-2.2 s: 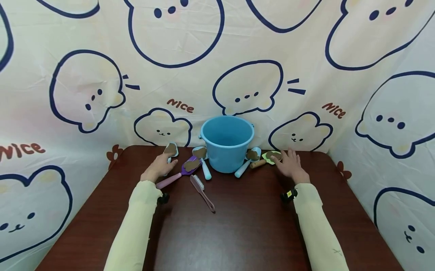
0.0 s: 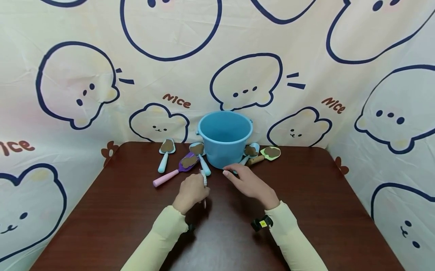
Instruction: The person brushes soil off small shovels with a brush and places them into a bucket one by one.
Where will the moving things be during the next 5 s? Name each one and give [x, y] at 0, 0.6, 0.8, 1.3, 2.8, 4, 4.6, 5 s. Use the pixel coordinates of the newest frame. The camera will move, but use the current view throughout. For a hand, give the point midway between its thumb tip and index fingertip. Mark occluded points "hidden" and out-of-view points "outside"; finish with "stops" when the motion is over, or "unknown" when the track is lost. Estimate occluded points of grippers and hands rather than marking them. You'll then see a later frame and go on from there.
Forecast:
pink brush with white bristles: [205, 185] [215, 180] [217, 175] [226, 166] [233, 156] [238, 151] stops
left hand: [201, 190] [210, 188] [212, 186] [220, 179] [220, 176] [194, 165] [176, 167] [171, 170]
right hand: [219, 171] [219, 172] [220, 174] [218, 175] [228, 164] [238, 153] [241, 152] [242, 152]

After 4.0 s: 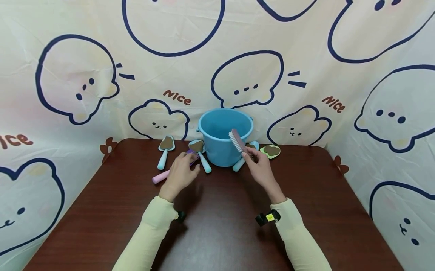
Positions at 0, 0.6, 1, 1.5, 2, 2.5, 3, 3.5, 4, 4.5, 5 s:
pink brush with white bristles: [241, 147] [244, 146] [244, 146] [246, 146] [246, 145] [247, 144] [246, 144] [246, 145] [241, 147] [233, 152] [225, 161]
purple shovel with pink handle: [165, 175] [181, 164] [179, 166] [179, 167] [178, 167] [178, 165] [181, 165] [195, 168] [199, 170] [204, 173] [206, 175]
flat brown piece of soil: [189, 158] [189, 158] [189, 158] [188, 159] [188, 160] [187, 159] [192, 159] [208, 163] [212, 166] [218, 170] [220, 171]
left hand: [194, 162] [176, 163] [171, 167] [167, 173] [167, 174] [168, 172] [169, 171] [183, 171] [191, 173] [196, 176] [198, 178]
right hand: [239, 150] [241, 150] [242, 149] [243, 149] [244, 149] [245, 148] [245, 147] [243, 148] [237, 149] [229, 154] [220, 162]

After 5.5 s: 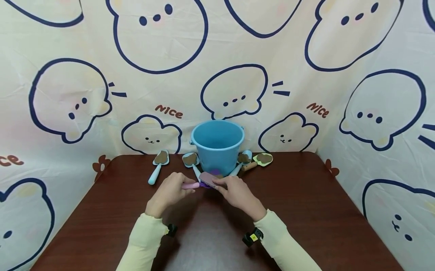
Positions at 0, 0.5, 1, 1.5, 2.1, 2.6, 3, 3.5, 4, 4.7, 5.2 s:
pink brush with white bristles: [213, 182] [217, 180] [223, 178] [210, 183] [223, 176] [226, 173] [213, 183] [222, 179] [227, 174] [220, 180] [229, 174]
flat brown piece of soil: [213, 180] [214, 180] [215, 180] [217, 181] [219, 181] [219, 182] [220, 183] [221, 184] [225, 180] stops
right hand: [209, 185] [212, 182] [217, 181] [207, 185] [218, 181] [221, 181] [209, 185] [217, 182] [222, 180] [215, 181] [224, 176]

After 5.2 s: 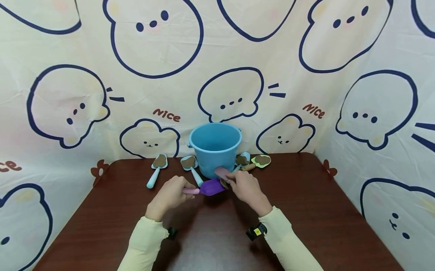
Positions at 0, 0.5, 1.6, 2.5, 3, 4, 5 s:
pink brush with white bristles: [227, 176] [229, 175] [207, 184] [223, 178] [210, 181] [222, 179] [232, 178]
flat brown piece of soil: [224, 183] [224, 182] hidden [219, 193] stops
right hand: [222, 178] [225, 177] [204, 184] [218, 178] [207, 183] [218, 178] [230, 184]

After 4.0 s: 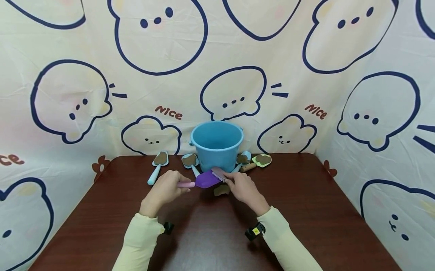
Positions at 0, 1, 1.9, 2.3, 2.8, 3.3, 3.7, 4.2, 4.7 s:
pink brush with white bristles: [223, 178] [232, 177] [214, 188] [212, 187] [219, 181] [228, 176] [217, 187] [219, 181] [225, 178]
right hand: [219, 176] [231, 182] [212, 194] [211, 191] [216, 185] [224, 180] [214, 190] [216, 185] [221, 181]

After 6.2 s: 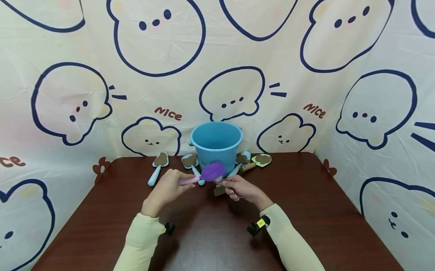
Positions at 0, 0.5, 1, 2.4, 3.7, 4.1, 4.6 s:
pink brush with white bristles: [220, 181] [229, 176] [209, 188] [224, 177] [228, 175] [233, 175] [243, 174]
right hand: [216, 184] [223, 179] [207, 193] [219, 180] [224, 177] [230, 179] [240, 177]

